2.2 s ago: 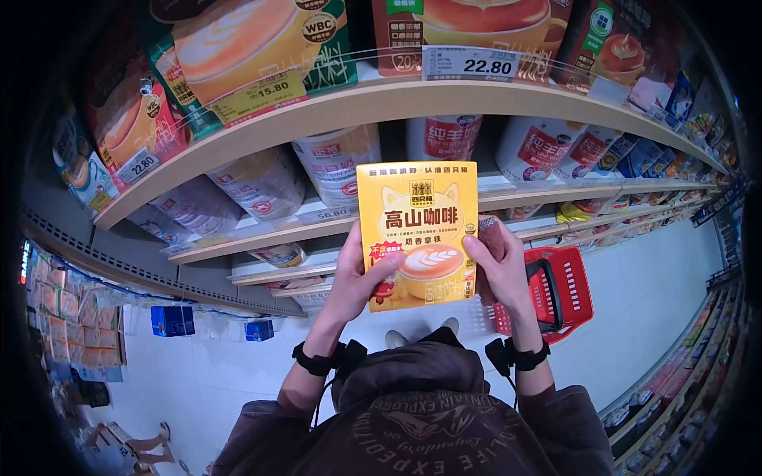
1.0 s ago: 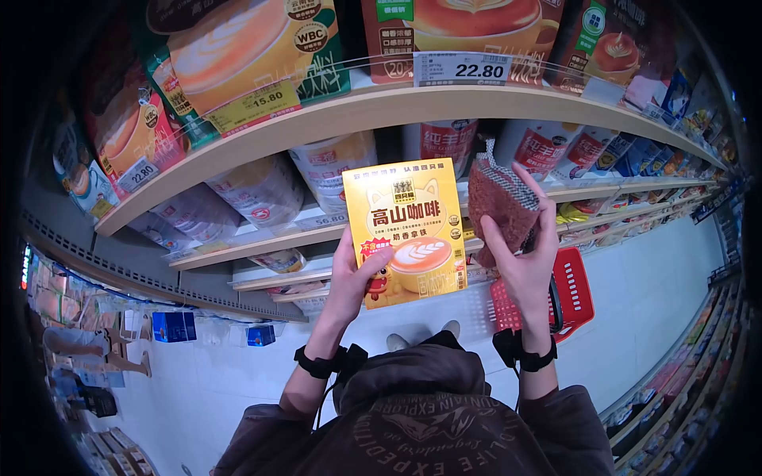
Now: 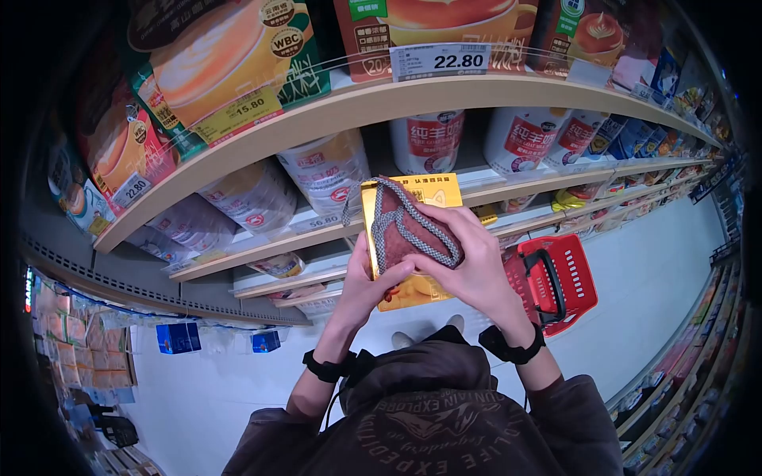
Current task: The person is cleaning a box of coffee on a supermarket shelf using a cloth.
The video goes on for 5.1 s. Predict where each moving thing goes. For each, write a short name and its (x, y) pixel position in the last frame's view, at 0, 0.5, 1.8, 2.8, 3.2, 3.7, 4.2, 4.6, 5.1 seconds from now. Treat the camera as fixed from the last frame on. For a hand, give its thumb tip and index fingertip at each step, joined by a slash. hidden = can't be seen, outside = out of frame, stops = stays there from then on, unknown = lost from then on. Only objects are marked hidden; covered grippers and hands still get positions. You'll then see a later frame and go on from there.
yellow coffee box: (414, 242) (414, 247) (408, 244) (419, 245) (410, 245) (401, 244) (400, 249) (411, 250) (398, 245)
brown cloth with checkered trim: (411, 232) (412, 241) (399, 246) (411, 212) (400, 212) (434, 191) (429, 183) (371, 232) (394, 220)
left hand: (406, 261)/(393, 232) (400, 261)/(388, 228) (379, 264)/(381, 239) (416, 276)/(393, 227) (405, 274)/(379, 225) (397, 273)/(369, 227) (392, 279)/(366, 231) stops
right hand: (415, 261)/(425, 210) (429, 255)/(427, 226) (421, 301)/(401, 274) (424, 249)/(425, 196) (416, 256)/(404, 223) (440, 231)/(436, 193) (432, 233)/(422, 191) (396, 272)/(374, 232) (408, 261)/(397, 220)

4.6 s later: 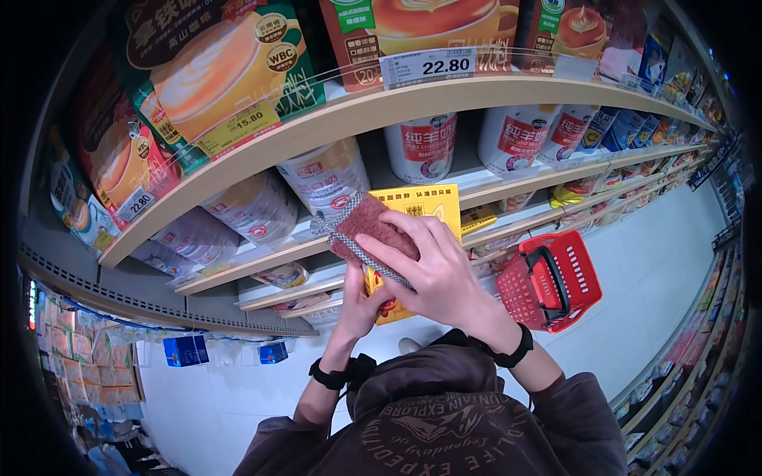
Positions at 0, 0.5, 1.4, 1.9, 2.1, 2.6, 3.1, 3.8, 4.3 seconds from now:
yellow coffee box: (411, 252) (398, 248) (405, 252) (396, 245) (404, 249) (395, 242) (402, 242) (414, 249) (399, 240)
brown cloth with checkered trim: (370, 236) (392, 223) (375, 230) (392, 226) (385, 227) (394, 222) (407, 205) (414, 205) (403, 246)
left hand: (397, 285)/(368, 238) (393, 281)/(366, 233) (393, 279)/(371, 235) (384, 268)/(362, 229) (388, 270)/(368, 233) (377, 262)/(361, 228) (383, 259)/(368, 226) (388, 262)/(377, 229) (368, 257)/(359, 223)
right hand: (397, 274)/(373, 235) (408, 263)/(395, 222) (403, 267)/(376, 233) (411, 264)/(392, 225) (408, 264)/(384, 227) (406, 262)/(395, 219) (433, 233)/(419, 199) (449, 218)/(430, 194) (445, 256)/(424, 236)

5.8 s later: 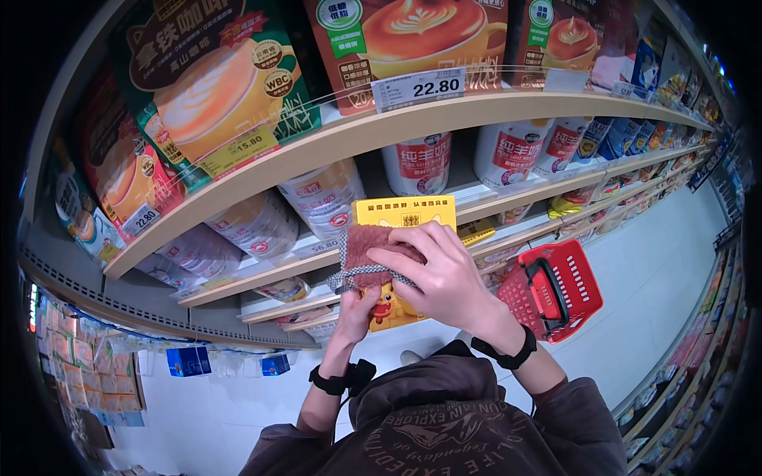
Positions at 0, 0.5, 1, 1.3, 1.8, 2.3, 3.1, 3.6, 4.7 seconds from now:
yellow coffee box: (406, 261) (390, 253) stops
brown cloth with checkered trim: (374, 257) (379, 271) (387, 249) (433, 206) (380, 255) (378, 282) (387, 306) (384, 290) (392, 305)
left hand: (377, 284)/(377, 261) (346, 264)/(357, 243) (355, 261)/(361, 246) (365, 264)/(360, 239) (366, 266)/(358, 238) (352, 259)/(359, 241) stops
right hand: (406, 270)/(387, 245) (409, 284)/(391, 267) (419, 263)/(401, 240) (451, 222)/(445, 186) (400, 271)/(382, 244) (400, 293)/(382, 266) (416, 309)/(386, 302) (410, 295)/(385, 275) (419, 310)/(388, 302)

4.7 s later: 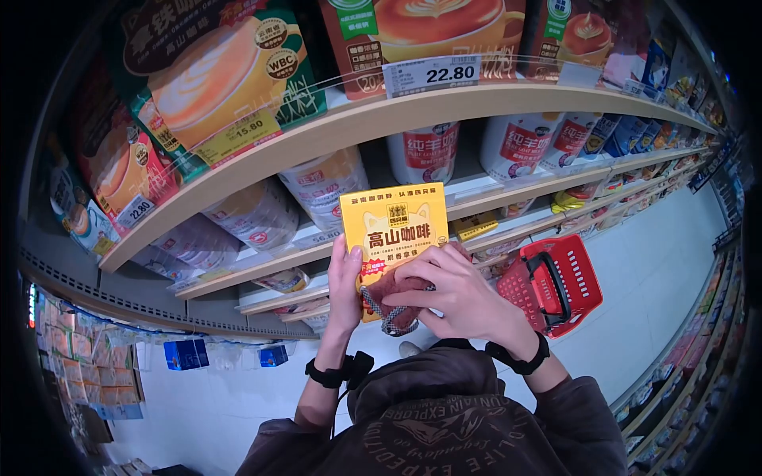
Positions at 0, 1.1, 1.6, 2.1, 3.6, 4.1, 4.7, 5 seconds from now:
yellow coffee box: (396, 248) (398, 245) (393, 244) (390, 246) (411, 243) (447, 236) (453, 213) (474, 232)
brown cloth with checkered trim: (398, 301) (424, 271) (389, 289) (427, 274) (467, 236) (513, 188) (533, 258) (536, 172)
left hand: (357, 249)/(365, 231) (361, 244)/(362, 227) (355, 243)/(359, 223) (352, 247)/(356, 230) (376, 235)/(402, 233) (413, 217)/(436, 219) (425, 207)/(449, 203) (442, 209)/(460, 206)
right hand: (425, 306)/(394, 298) (445, 274)/(430, 265) (415, 297)/(388, 286) (448, 271)/(433, 262) (472, 247)/(470, 216) (526, 208)/(517, 169) (545, 260)/(539, 245) (546, 187)/(543, 157)

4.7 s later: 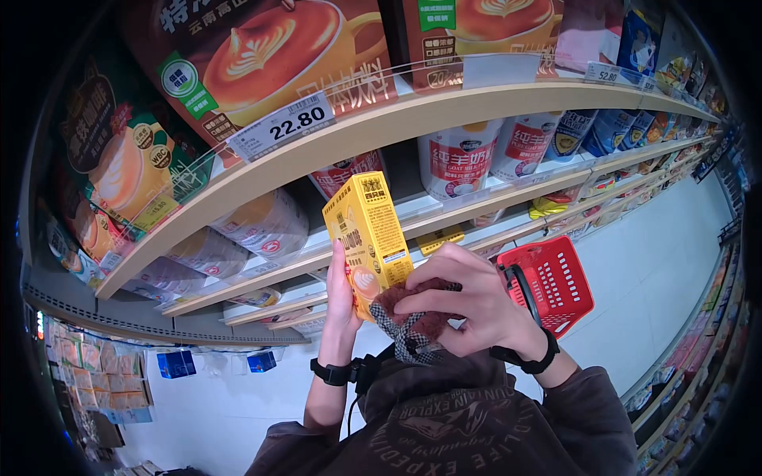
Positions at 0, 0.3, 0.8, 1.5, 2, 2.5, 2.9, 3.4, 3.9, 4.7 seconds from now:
yellow coffee box: (370, 248) (391, 268) (370, 244) (396, 249) (414, 248) (408, 255) (412, 246) (428, 241) (439, 248) (446, 246)
brown cloth with checkered trim: (411, 319) (418, 217) (423, 321) (456, 198) (478, 213) (457, 244) (424, 273) (433, 266) (503, 234) (509, 240)
left hand: (336, 245)/(368, 236) (350, 247)/(378, 240) (339, 243)/(371, 234) (362, 253)/(368, 238) (393, 281)/(368, 251) (390, 284)/(367, 253) (390, 274)/(372, 247) (404, 270)/(387, 240) (418, 273)/(394, 250) (422, 276)/(404, 248)
right hand: (436, 317)/(411, 309) (442, 230)/(420, 200) (439, 319)/(420, 306) (464, 217)/(454, 178) (486, 227)/(480, 188) (481, 247)/(464, 224) (428, 297)/(403, 280) (458, 276)/(439, 249) (514, 244)/(503, 222) (516, 250)/(507, 227)

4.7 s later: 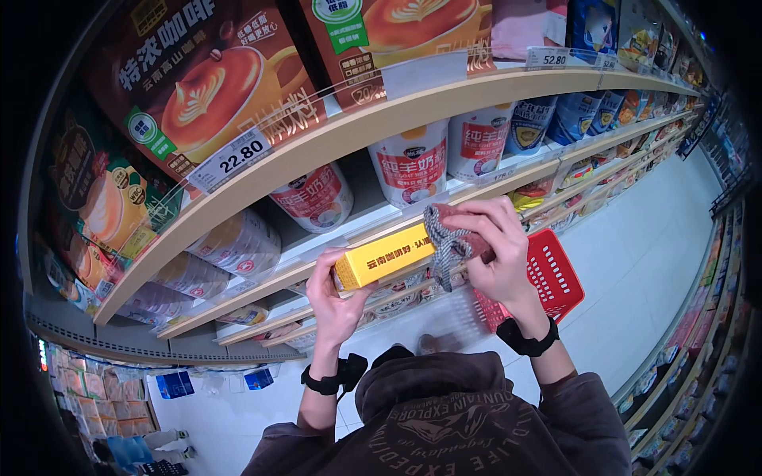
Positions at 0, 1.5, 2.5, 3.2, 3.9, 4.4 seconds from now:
yellow coffee box: (398, 251) (403, 254) (423, 244) stops
brown cloth with checkered trim: (455, 239) (432, 285) (431, 268) (453, 226) (446, 236) (412, 294)
left hand: (377, 282)/(356, 256) (407, 287)/(382, 257) (415, 286)/(401, 251) (421, 279)/(406, 251) (421, 281)/(403, 255) (418, 294)/(403, 257)
right hand: (465, 249)/(449, 227) (423, 239)/(414, 227) (446, 289)/(419, 269) (471, 244)/(452, 220) (462, 256)/(436, 234) (435, 304)/(399, 284)

